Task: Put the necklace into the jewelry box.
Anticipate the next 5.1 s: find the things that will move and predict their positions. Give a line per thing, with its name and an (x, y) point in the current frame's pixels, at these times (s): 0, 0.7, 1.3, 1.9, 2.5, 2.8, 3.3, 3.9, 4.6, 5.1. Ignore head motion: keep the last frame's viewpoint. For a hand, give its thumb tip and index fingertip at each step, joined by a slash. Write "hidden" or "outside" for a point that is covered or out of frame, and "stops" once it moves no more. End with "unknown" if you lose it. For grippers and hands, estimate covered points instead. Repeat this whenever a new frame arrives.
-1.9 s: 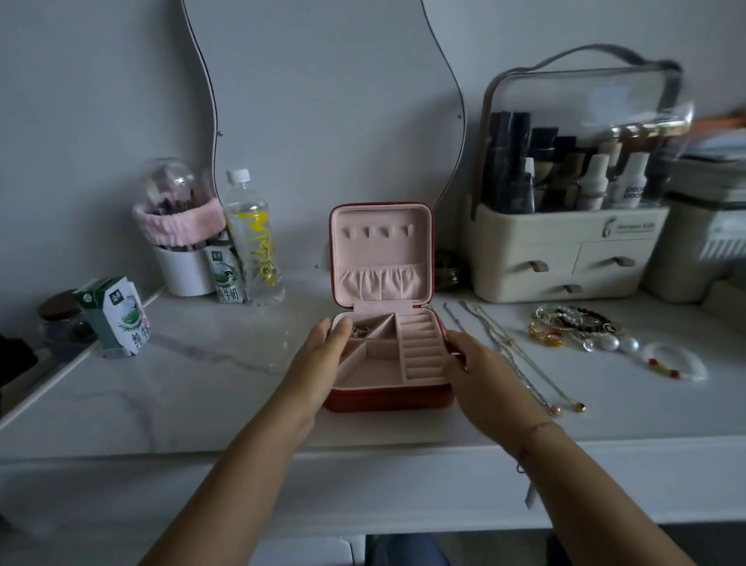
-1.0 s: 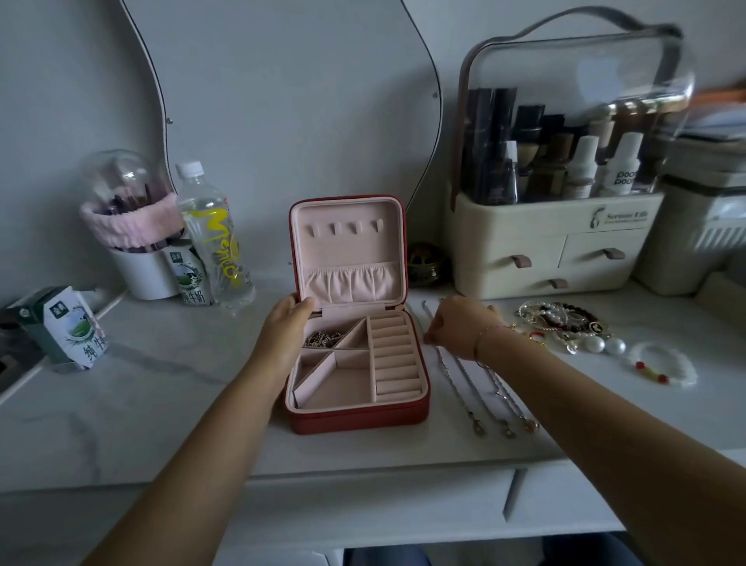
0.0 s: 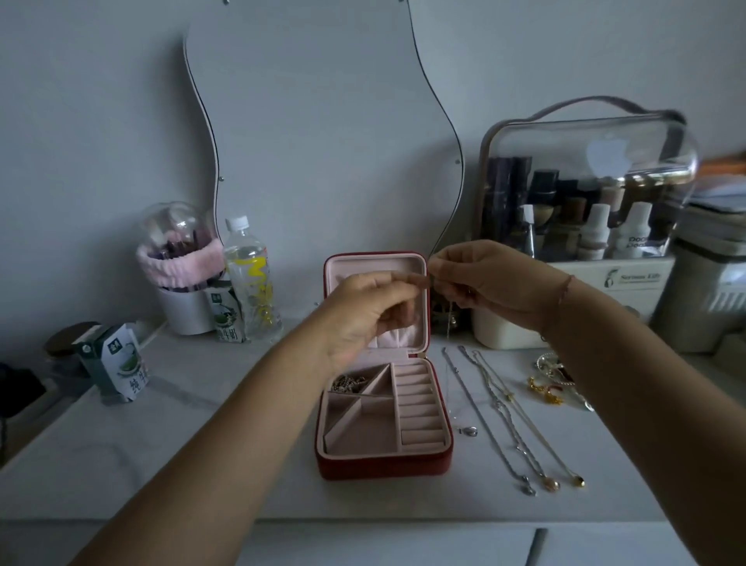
thin silver pendant necklace: (448, 344) (364, 287) (351, 305) (345, 321) (348, 314) (347, 316) (347, 317) (347, 310) (348, 305) (347, 298)
left hand: (412, 292)/(425, 289) (338, 275)/(337, 275) (333, 280)/(329, 287) (346, 335)/(354, 335) (335, 335)/(336, 341) (348, 342)/(347, 341) (349, 348)/(350, 352) (345, 334)/(342, 345) (349, 302)/(343, 313) (356, 294)/(347, 320)
right hand: (427, 267)/(431, 287) (378, 264)/(385, 273) (370, 268)/(373, 279) (358, 319)/(351, 336) (364, 342)/(357, 347) (361, 338)/(358, 345) (360, 344)/(356, 348) (349, 336)/(348, 343) (374, 349)/(377, 387) (376, 357)/(376, 389)

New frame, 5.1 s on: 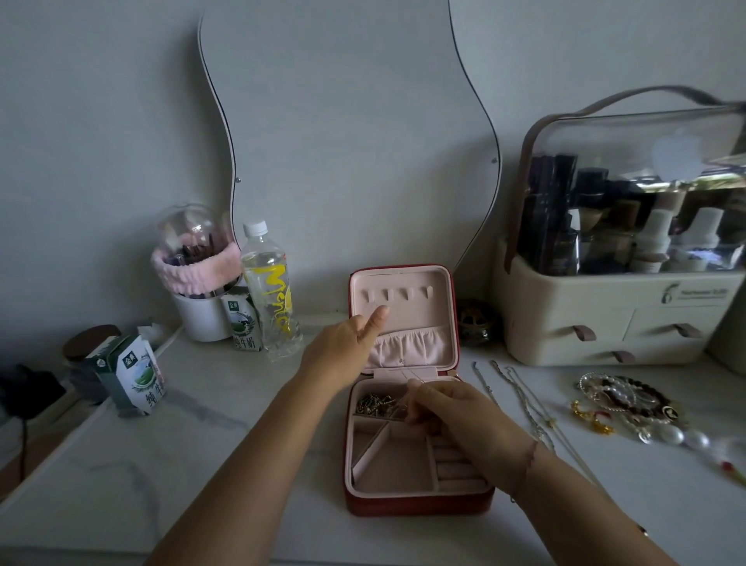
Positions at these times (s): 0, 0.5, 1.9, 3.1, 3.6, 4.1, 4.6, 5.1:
silver chain necklace with silver pendant: (485, 384) (485, 384) (485, 384) (485, 384) (485, 384) (603, 513) (594, 510) outside
left hand: (383, 308)/(371, 332) (371, 326)/(372, 331) (521, 451)/(515, 442) (571, 524)/outside (600, 516)/outside outside (596, 565)/outside outside
right hand: (406, 380)/(408, 418) (415, 349)/(408, 371) (575, 528)/(586, 513) outside/(590, 561) outside outside outside outside

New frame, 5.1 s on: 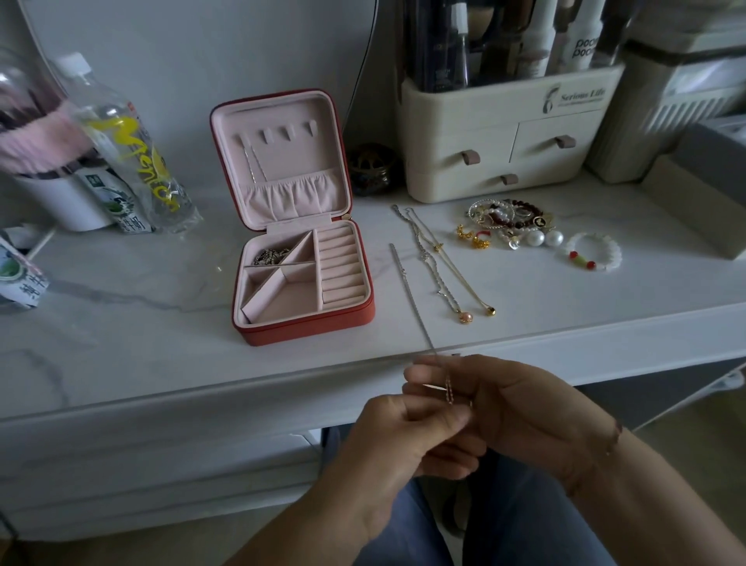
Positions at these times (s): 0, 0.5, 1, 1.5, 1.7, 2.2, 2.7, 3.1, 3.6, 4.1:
silver chain necklace with silver pendant: (417, 315) (414, 307) (412, 301) (412, 304) (408, 302) (374, 234) (353, 153) (274, 120) (281, 147) (283, 154)
left hand: (467, 405)/(480, 422) (432, 349)/(448, 349) (406, 315)/(424, 318) (404, 326)/(417, 332) (413, 313)/(421, 322) (308, 156)/(304, 180) (207, 133)/(222, 144) (227, 93)/(246, 109) (238, 123)/(235, 128) (246, 126)/(248, 141)
right hand: (442, 361)/(410, 368) (433, 324)/(402, 332) (427, 283)/(404, 291) (420, 265)/(403, 270) (421, 262)/(400, 267) (397, 168)/(378, 180) (375, 107)/(355, 112) (285, 104)/(278, 108) (290, 114)/(286, 121) (293, 119)/(293, 127)

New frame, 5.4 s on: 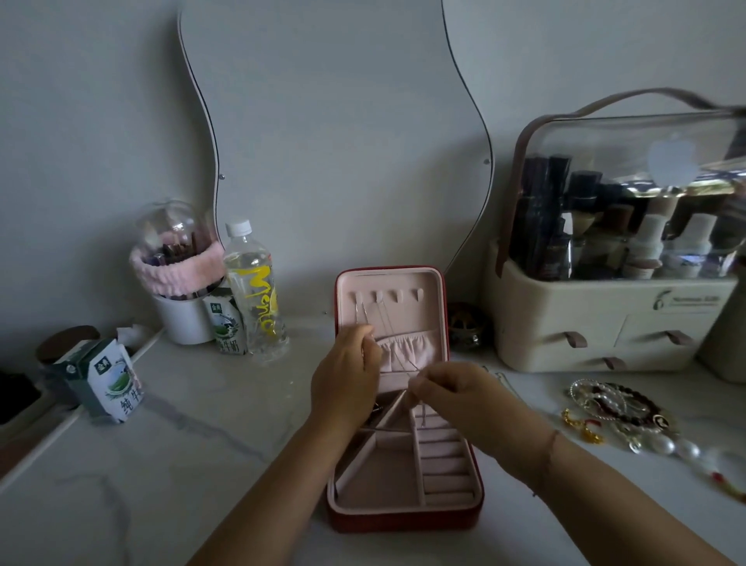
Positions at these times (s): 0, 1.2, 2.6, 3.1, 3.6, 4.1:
silver chain necklace with silver pendant: (393, 348) (385, 318) stops
left hand: (367, 335)/(374, 332) (434, 385)/(445, 387) (557, 500)/(575, 523) (546, 497)/(567, 516) (535, 500)/(565, 512) (536, 503)/(566, 511)
right hand: (407, 377)/(401, 404) (585, 442)/(579, 444) (595, 525)/(604, 508) (575, 488)/(579, 479) (552, 500)/(558, 496) (542, 518)/(573, 522)

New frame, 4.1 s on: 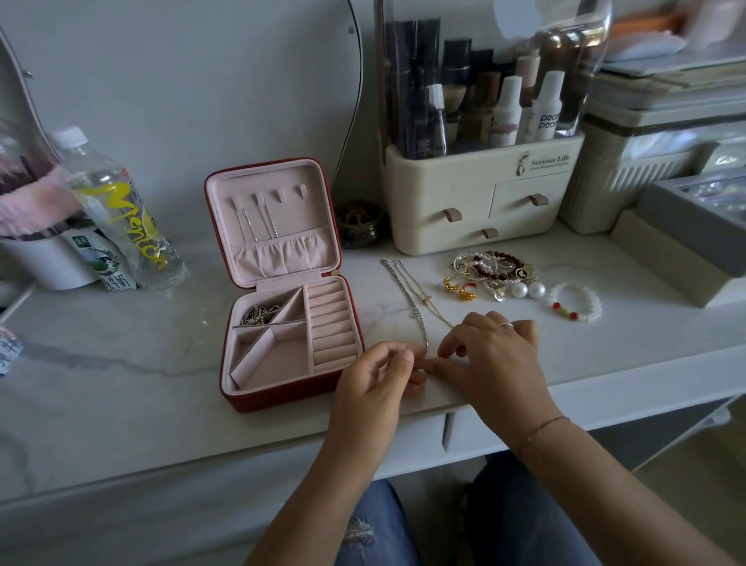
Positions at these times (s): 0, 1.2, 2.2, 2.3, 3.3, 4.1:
silver necklace with rose-gold pendant: (415, 313) (417, 330) (311, 218) (296, 222) (279, 212) (300, 243)
left hand: (406, 350)/(428, 350) (404, 380)/(428, 390) (295, 140)/(308, 147) (267, 119)/(279, 124) (246, 123)/(259, 126) (253, 168)/(258, 170)
right hand: (421, 364)/(444, 361) (441, 384)/(431, 380) (344, 320)/(339, 317) (326, 312)/(320, 309) (267, 157)/(269, 169) (290, 167)/(290, 179)

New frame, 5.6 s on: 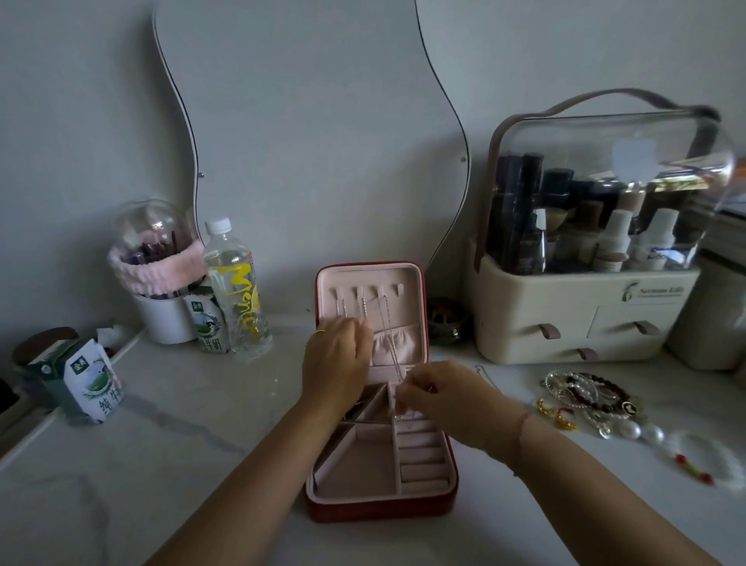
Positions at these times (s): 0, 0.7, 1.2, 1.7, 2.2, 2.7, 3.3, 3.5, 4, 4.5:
silver necklace with rose-gold pendant: (390, 342) (382, 326) (383, 312) (383, 312) (383, 312) (383, 312) (383, 312) (383, 312) hidden hidden
gold necklace with gold pendant: (486, 376) (486, 376) (486, 376) (527, 436) (531, 440) (440, 384) (380, 318) (381, 330) (397, 326) (398, 329)
left hand: (360, 323)/(363, 344) (350, 307)/(374, 344) (478, 357)/(498, 388) (578, 498)/(578, 505) (555, 422)/(572, 438) (438, 280)/(453, 288) (375, 259)/(388, 263) (377, 254)/(386, 257) (381, 283)/(378, 285) (381, 280)/(381, 284)
right hand: (392, 384)/(397, 409) (391, 287)/(384, 303) (575, 457)/(579, 450) (580, 519)/(592, 525) (558, 486)/(564, 483) (461, 442)/(465, 444) (385, 300)/(382, 309) (390, 247)/(390, 262) (409, 284)/(411, 288) (413, 272)/(421, 280)

